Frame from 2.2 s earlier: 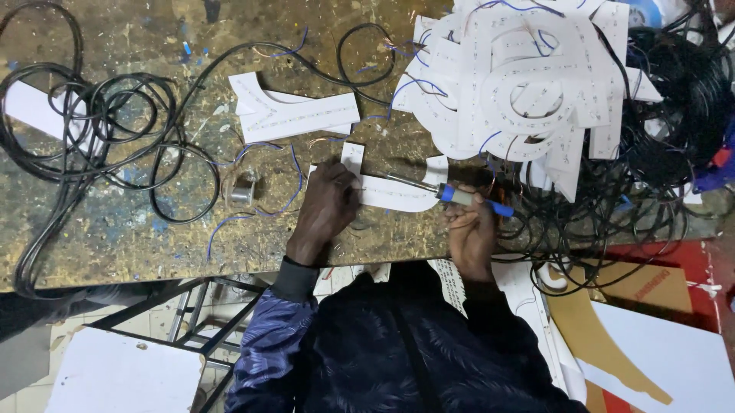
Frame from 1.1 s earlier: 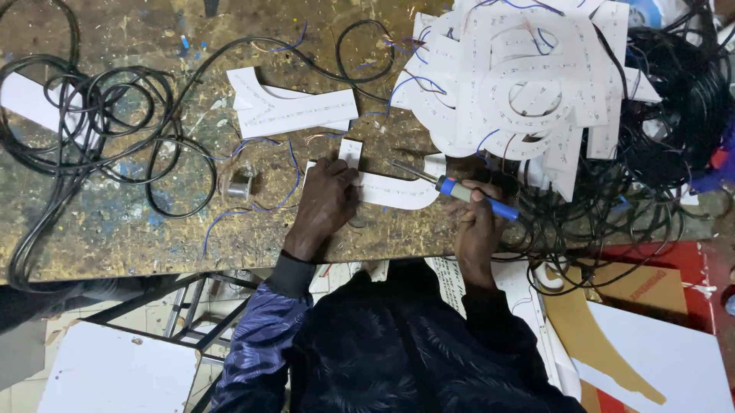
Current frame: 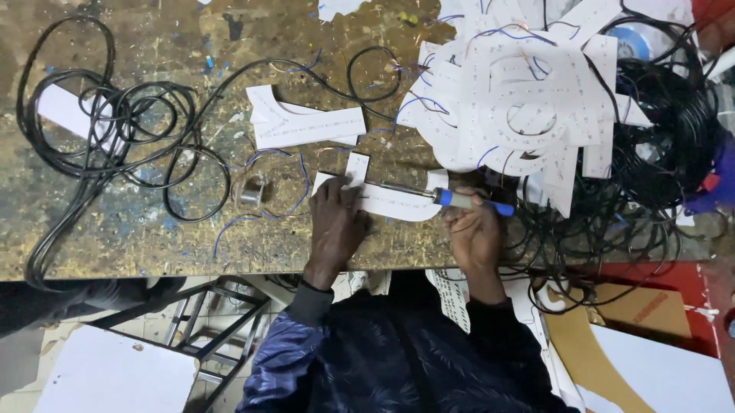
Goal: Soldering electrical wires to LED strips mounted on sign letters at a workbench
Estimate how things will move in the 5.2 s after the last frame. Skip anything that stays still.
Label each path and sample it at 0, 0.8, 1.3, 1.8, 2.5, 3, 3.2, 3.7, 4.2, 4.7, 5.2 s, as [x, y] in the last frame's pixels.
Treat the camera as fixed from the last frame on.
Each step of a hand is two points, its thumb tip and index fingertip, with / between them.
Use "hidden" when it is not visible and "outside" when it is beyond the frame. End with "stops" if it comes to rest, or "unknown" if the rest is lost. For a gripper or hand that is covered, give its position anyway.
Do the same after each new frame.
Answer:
blue and grey soldering iron: [443, 197] [439, 198] [442, 191] [454, 193] [435, 207] [430, 208] stops
short blue wire: [268, 151] [267, 153] [270, 136] [305, 159] [329, 170] stops
left hand: [365, 219]/[362, 191] [294, 176]/[294, 169] [289, 171]/[283, 163] [353, 180]/[362, 170] [359, 203]/[367, 191] stops
right hand: [472, 199]/[464, 192] [472, 195]/[460, 191] [475, 189]/[461, 184] [484, 193]/[472, 187] [461, 209]/[454, 202] [456, 208]/[448, 203] [457, 211]/[451, 203] [456, 212]/[449, 205] stops

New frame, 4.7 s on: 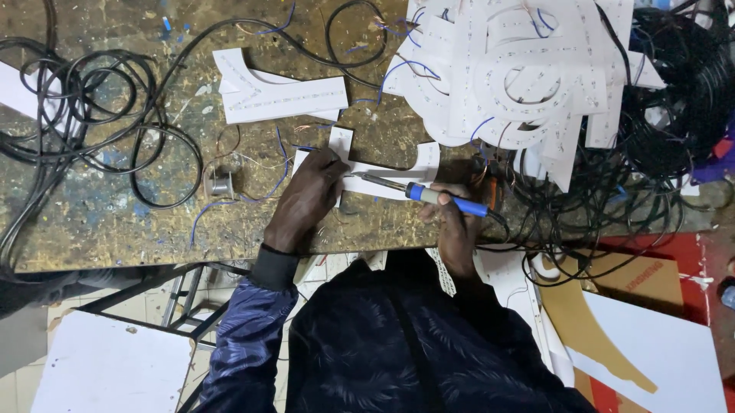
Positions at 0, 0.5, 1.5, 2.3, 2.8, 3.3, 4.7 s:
blue and grey soldering iron: [416, 192] [416, 193] [422, 186] [428, 187] [433, 187] [437, 189] [531, 162]
white sign letter t: [371, 182] [370, 183] [371, 181] [372, 181] [370, 181] [371, 181] [397, 192]
short blue wire: [307, 148] [307, 149] [307, 149] [306, 149] [305, 149] [305, 149] [346, 184]
left hand: [341, 185]/[350, 171] [340, 184]/[350, 173] [338, 184]/[348, 177] [339, 187]/[347, 175] [337, 183]/[347, 176] [337, 182]/[348, 173] [372, 211]/[342, 161]
right hand: [444, 198]/[435, 188] [445, 197]/[435, 189] [449, 192]/[447, 185] [456, 191]/[452, 186] [463, 192]/[461, 187] [466, 194]/[464, 188] [568, 188]/[561, 175]

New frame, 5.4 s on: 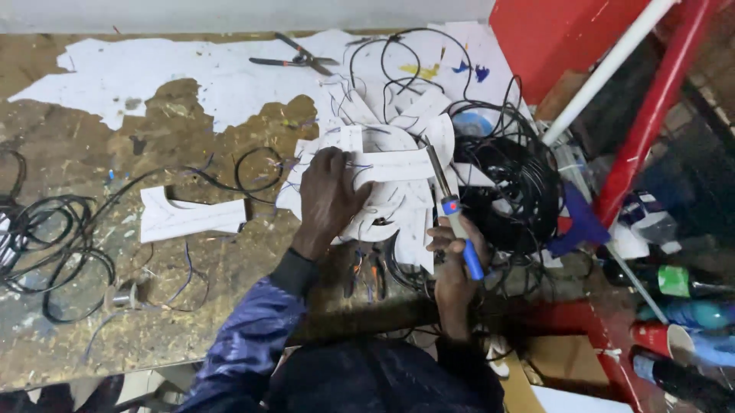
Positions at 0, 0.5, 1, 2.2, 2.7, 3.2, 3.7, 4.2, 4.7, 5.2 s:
blue and grey soldering iron: [451, 206] [419, 208] [337, 223] [282, 268] [257, 274] [260, 254] [248, 233] [240, 228] [243, 233] [258, 234]
white sign letter r: [164, 208] [164, 208] [172, 214] [224, 281] stops
small solder spool: [125, 296] [125, 296] [125, 296] [125, 296] [133, 285] [143, 271] [160, 273] [178, 276] [168, 258] [156, 257]
left hand: [370, 187]/[346, 158] [328, 225]/[319, 206] [247, 232]/[232, 204] [229, 281]/[238, 277] [175, 290]/[175, 272] [72, 248]/[77, 240] [135, 261]/[153, 249] [39, 264]/[58, 254] [218, 270]/[225, 262] [230, 273]/[231, 271]
right hand: [456, 241]/[463, 217] [434, 238]/[429, 215] [351, 252]/[350, 229] [284, 300]/[284, 284] [263, 307]/[253, 291] [253, 295]/[252, 276] [218, 288]/[232, 262] [237, 268]/[220, 258] [217, 274]/[225, 274] [248, 276]/[248, 272]

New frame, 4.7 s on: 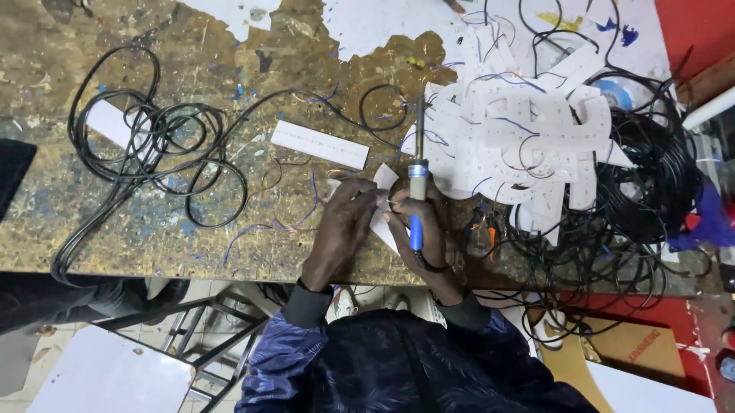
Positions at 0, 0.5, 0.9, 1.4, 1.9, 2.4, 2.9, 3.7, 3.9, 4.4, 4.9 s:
blue and grey soldering iron: [418, 171] [411, 173] [430, 176] [402, 196] [414, 181] [427, 214] stops
left hand: [376, 203]/[384, 196] [383, 208]/[382, 206] [370, 199]/[362, 199] [363, 209]/[359, 210] [353, 211]/[350, 214] [353, 211]/[348, 215] [355, 211]/[351, 216] [355, 214]/[353, 215] [357, 213]/[354, 215] [353, 211]/[352, 212] [358, 207]/[355, 213]
right hand: [384, 207]/[394, 208] [394, 214]/[398, 210] [420, 210]/[419, 210] [391, 238]/[391, 230] [409, 209]/[411, 195] [456, 210]/[439, 208] stops

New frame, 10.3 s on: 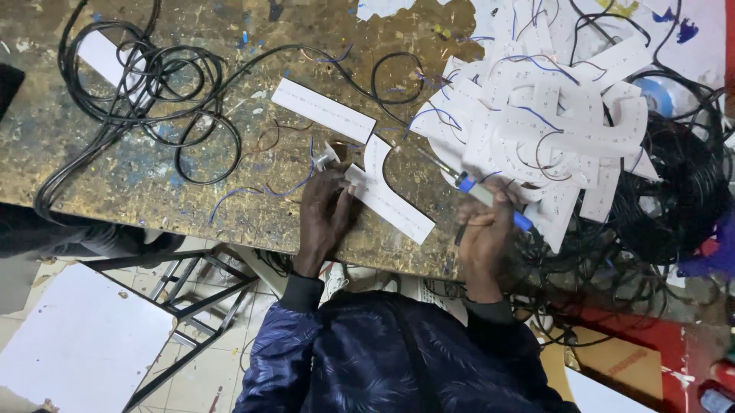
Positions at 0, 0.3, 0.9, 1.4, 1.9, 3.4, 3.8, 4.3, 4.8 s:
blue and grey soldering iron: [465, 182] [455, 191] [429, 193] [359, 192] [381, 199] [423, 164] [423, 155] [418, 159] [411, 203]
short brown wire: [278, 134] [278, 134] [278, 134] [278, 134] [278, 134] [302, 124] [322, 125] [351, 174] [375, 200]
left hand: [353, 188]/[349, 185] [303, 166]/[303, 167] [243, 159]/[248, 156] [223, 198]/[224, 200] [288, 188]/[294, 182] [310, 138]/[305, 138] [314, 133]/[312, 129] [335, 172]/[340, 166] [376, 229]/[384, 225]
right hand: [501, 194]/[485, 188] [489, 199]/[476, 193] [458, 204]/[451, 197] [385, 202]/[377, 191] [406, 215]/[400, 204] [446, 178]/[439, 166] [444, 173]/[437, 160] [426, 190]/[424, 176] [398, 232]/[403, 226]

